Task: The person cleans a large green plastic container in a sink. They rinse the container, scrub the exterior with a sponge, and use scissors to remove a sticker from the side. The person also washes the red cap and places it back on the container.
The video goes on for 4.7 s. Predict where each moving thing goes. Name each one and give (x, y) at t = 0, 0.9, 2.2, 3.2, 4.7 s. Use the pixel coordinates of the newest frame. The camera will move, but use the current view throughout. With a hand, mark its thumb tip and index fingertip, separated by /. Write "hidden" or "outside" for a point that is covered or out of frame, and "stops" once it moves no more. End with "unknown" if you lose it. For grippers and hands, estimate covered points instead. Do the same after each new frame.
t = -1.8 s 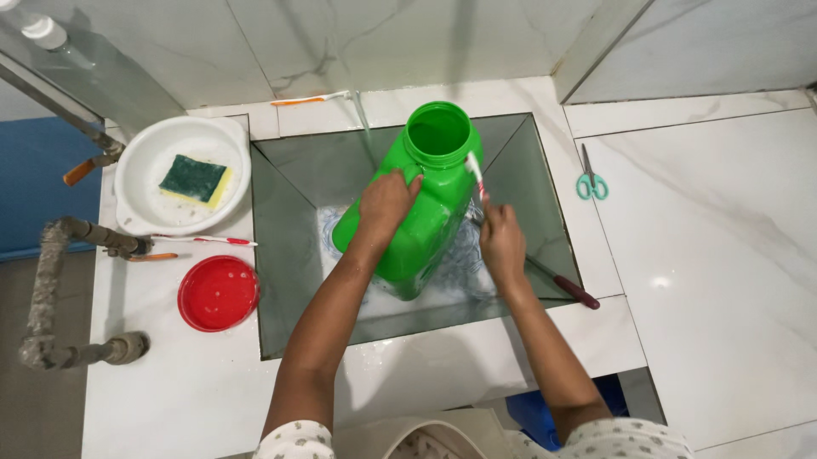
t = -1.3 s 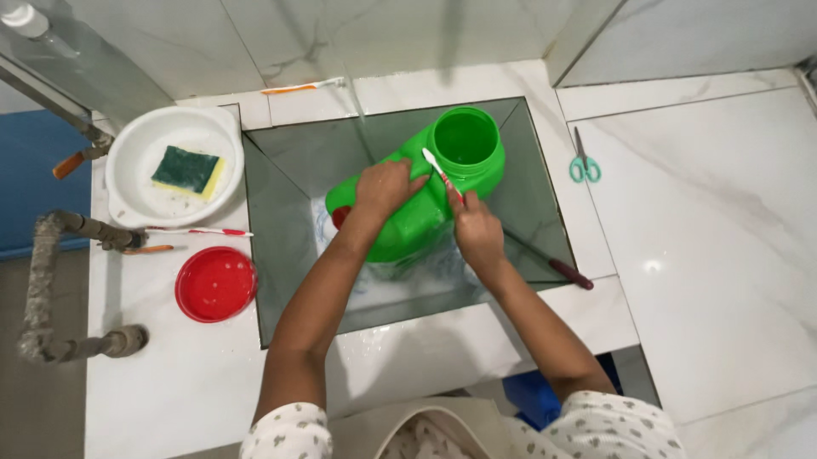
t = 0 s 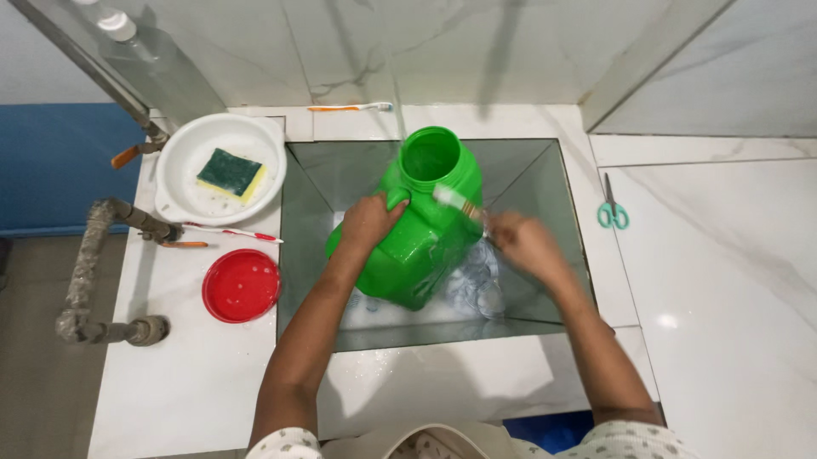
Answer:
large green plastic container: (411, 223) (383, 242) (408, 230) (251, 139) (481, 149)
red and white toothbrush: (470, 210) (454, 112) stops
left hand: (406, 203)/(382, 208) (353, 225)/(342, 237) (393, 198)/(393, 208) (155, 297)/(200, 277) (642, 148)/(633, 62)
right hand: (499, 233)/(485, 213) (407, 133)/(404, 138) (402, 209)/(379, 177) outside (512, 183)/(517, 172)

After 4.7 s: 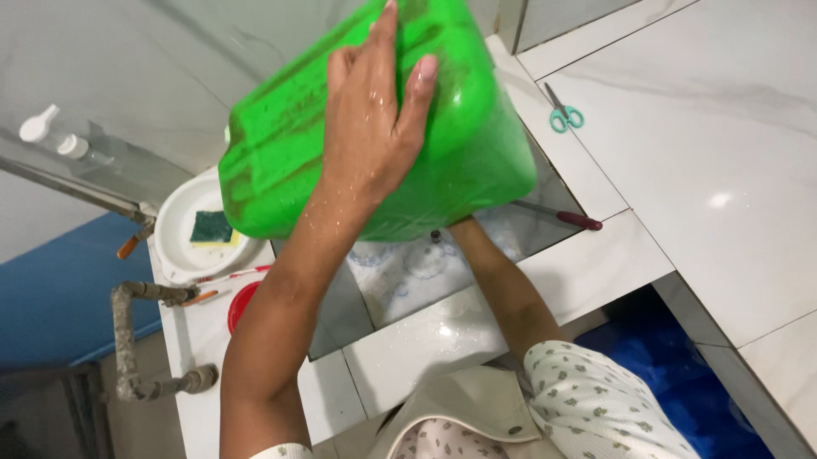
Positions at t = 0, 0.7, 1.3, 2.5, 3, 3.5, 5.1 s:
large green plastic container: (377, 128) (403, 217) (384, 221) (395, 224) (391, 220) (259, 189) (224, 236)
left hand: (430, 66)/(389, 2) (386, 211)/(368, 202) (345, 211)/(333, 210) (348, 198)/(352, 211) (344, 257)/(355, 255) (284, 308)/(317, 298) (207, 395)/(239, 381)
right hand: (446, 142)/(452, 131) (384, 196)/(363, 161) (340, 136)/(342, 140) (337, 135)/(345, 134) (363, 209)/(347, 176) (137, 54)/(139, 23) (174, 88)/(187, 64)

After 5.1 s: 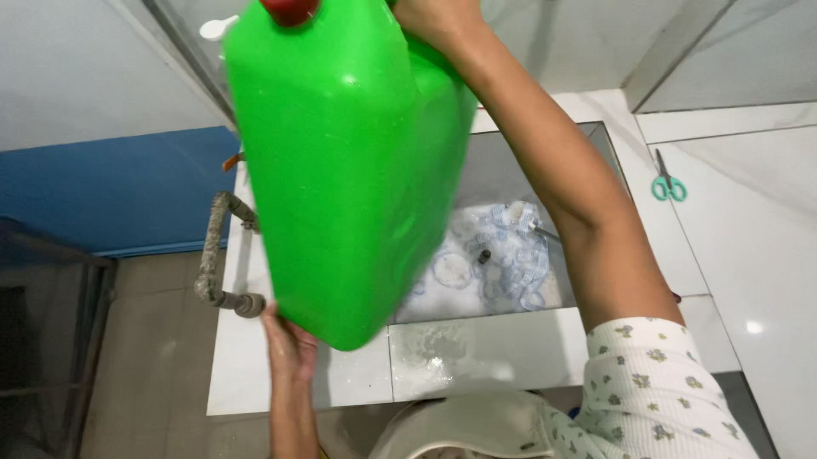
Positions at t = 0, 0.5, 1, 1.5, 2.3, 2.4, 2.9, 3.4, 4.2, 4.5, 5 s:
large green plastic container: (347, 166) (506, 171) (514, 170) (512, 179) (492, 184) (491, 184) (502, 177) (498, 180) (513, 165) (516, 161) (528, 148)
thin orange valve lever: (278, 227) (278, 227) (267, 229) (240, 208) (238, 213) (240, 214) (243, 207) (246, 210) (275, 224) (280, 210) (280, 210)
printed plastic seal wrapper: hidden hidden (389, 135) (391, 151) (379, 161) (377, 163) (386, 153) (381, 159) (382, 154) (360, 165) hidden
left hand: (261, 306)/(290, 306) (403, 184)/(375, 151) (270, 206)/(256, 211) (228, 199)/(237, 203) (233, 210)/(226, 201) (237, 208)/(225, 204) (253, 201)/(232, 193) (257, 200)/(225, 192) (290, 193)/(256, 191) (343, 200)/(340, 194) (323, 186)/(325, 178)
right hand: (378, 16)/(394, 1) (482, 139)/(487, 139) (485, 199)/(486, 199) (485, 204)/(485, 205) (490, 210)/(491, 207) (490, 209)/(491, 207) (491, 212)/(492, 208) (491, 213)/(492, 208) (495, 209)/(497, 200) (497, 209)/(499, 196) (598, 178)/(605, 167)

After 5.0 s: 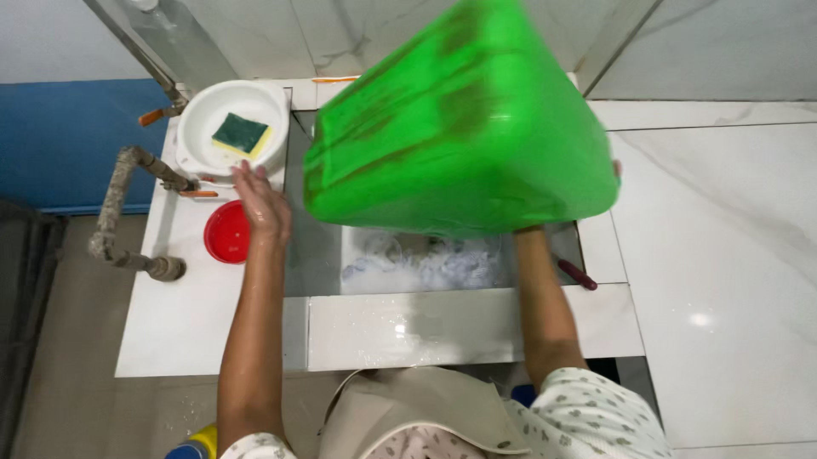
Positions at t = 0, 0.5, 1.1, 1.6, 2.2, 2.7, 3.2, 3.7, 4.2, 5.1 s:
large green plastic container: (462, 134) (421, 190) (405, 173) (395, 195) (318, 199) (235, 215) (253, 233) (278, 238) (266, 233) (275, 237)
teal-handled scissors: (600, 170) (600, 170) (600, 170) (600, 170) (510, 119) (478, 129) (466, 129) (458, 167) (468, 184) (484, 189)
printed plastic seal wrapper: hidden hidden hidden hidden (435, 145) (405, 142) (413, 168) (426, 189) (420, 178) (421, 178)
left hand: (234, 174)/(245, 163) (423, 180)/(418, 151) (404, 134)/(392, 111) (378, 191)/(368, 177) (212, 221)/(197, 208) (94, 228)/(73, 216) (100, 242)/(88, 265) (105, 225)/(101, 223) (100, 229)/(95, 216) (118, 238)/(112, 238)
right hand: (529, 168)/(538, 157) (437, 158)/(444, 133) (385, 92)/(389, 98) (489, 109)/(490, 110) (509, 138)/(515, 128) (487, 150)/(480, 123) (485, 143)/(474, 124) (483, 161)/(466, 157) (483, 200)/(490, 180) (485, 201)/(490, 184)

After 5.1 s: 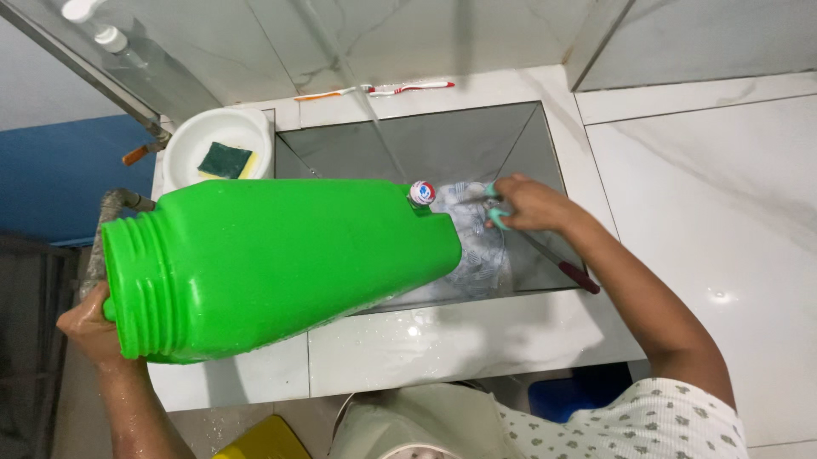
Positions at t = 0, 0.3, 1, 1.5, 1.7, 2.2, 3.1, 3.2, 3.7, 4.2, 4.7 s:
large green plastic container: (281, 265) (284, 255) (312, 248) (273, 249) (229, 274) (242, 268) (411, 205) (409, 196) (432, 190) (438, 240) (392, 255)
teal-handled scissors: (486, 204) (430, 171) (408, 130) (465, 113) (474, 97) (484, 84) stops
round red lid: (227, 261) (227, 261) (227, 261) (227, 261) (227, 261) (227, 261) (227, 261) (227, 261) (227, 261) (227, 261) (219, 244)
printed plastic seal wrapper: (423, 194) (416, 175) (410, 149) hidden hidden hidden hidden hidden hidden hidden hidden
left hand: (129, 282)/(124, 283) (150, 279)/(142, 292) (193, 274)/(171, 281) (147, 296)/(138, 293) (119, 313)/(108, 308) (129, 315)/(110, 305) (385, 173)/(373, 154) (380, 150)/(369, 130) (400, 185)/(402, 177) (266, 252)/(243, 240) (244, 251)/(238, 254)
right hand: (488, 215)/(492, 197) (430, 184)/(429, 164) (420, 143)/(418, 141) (471, 117)/(483, 100) (486, 102)/(480, 85) (377, 105)/(377, 113) (361, 99)/(359, 107) (358, 98)/(357, 107) (366, 135)/(382, 151) (386, 236)/(403, 238) (332, 267)/(339, 262)

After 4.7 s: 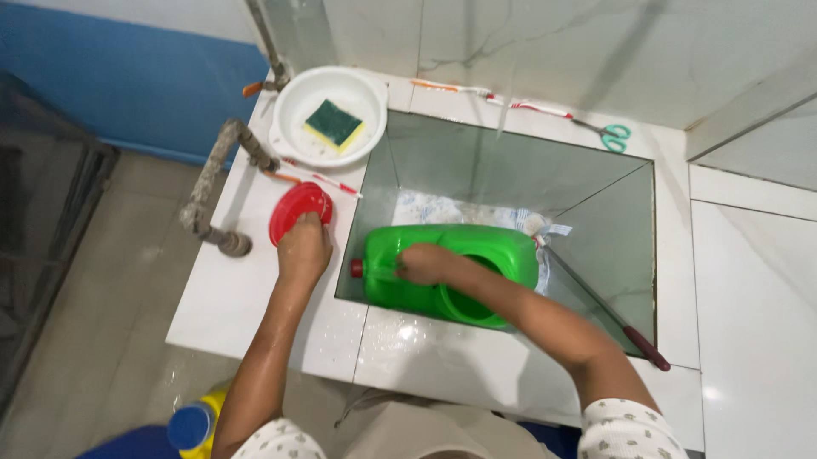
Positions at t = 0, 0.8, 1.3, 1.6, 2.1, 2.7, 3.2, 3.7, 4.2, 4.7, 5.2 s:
large green plastic container: (449, 274) (451, 280) (451, 280) (451, 280) (451, 280) (451, 280) (451, 280) (451, 280) (449, 276) (453, 267) (475, 243)
round red lid: (300, 214) (485, 171) (483, 151) (470, 150) (476, 143) (499, 141) (509, 137) (508, 134) (492, 130) (483, 143) (596, 180)
orange tap handle: (253, 89) (253, 89) (253, 89) (253, 89) (253, 89) (253, 89) (255, 95) (258, 112) stops
left hand: (323, 229)/(316, 230) (486, 140)/(491, 147) (469, 192)/(475, 183) (476, 179)/(476, 166) (482, 157)/(484, 148) (469, 186)/(468, 162) (299, 104)/(265, 85) (331, 128)/(304, 103) (429, 290)/(427, 276) (428, 268)/(430, 257) (471, 240)/(464, 231)
right hand: (398, 271)/(404, 268) (496, 114)/(493, 119) (495, 109)/(497, 117) (493, 104)/(494, 110) (492, 103)/(489, 109) (500, 180)/(488, 168) (502, 177)/(488, 164) (500, 182)/(488, 168) (493, 176)/(478, 163) (489, 185)/(476, 171) (628, 172)/(609, 170)

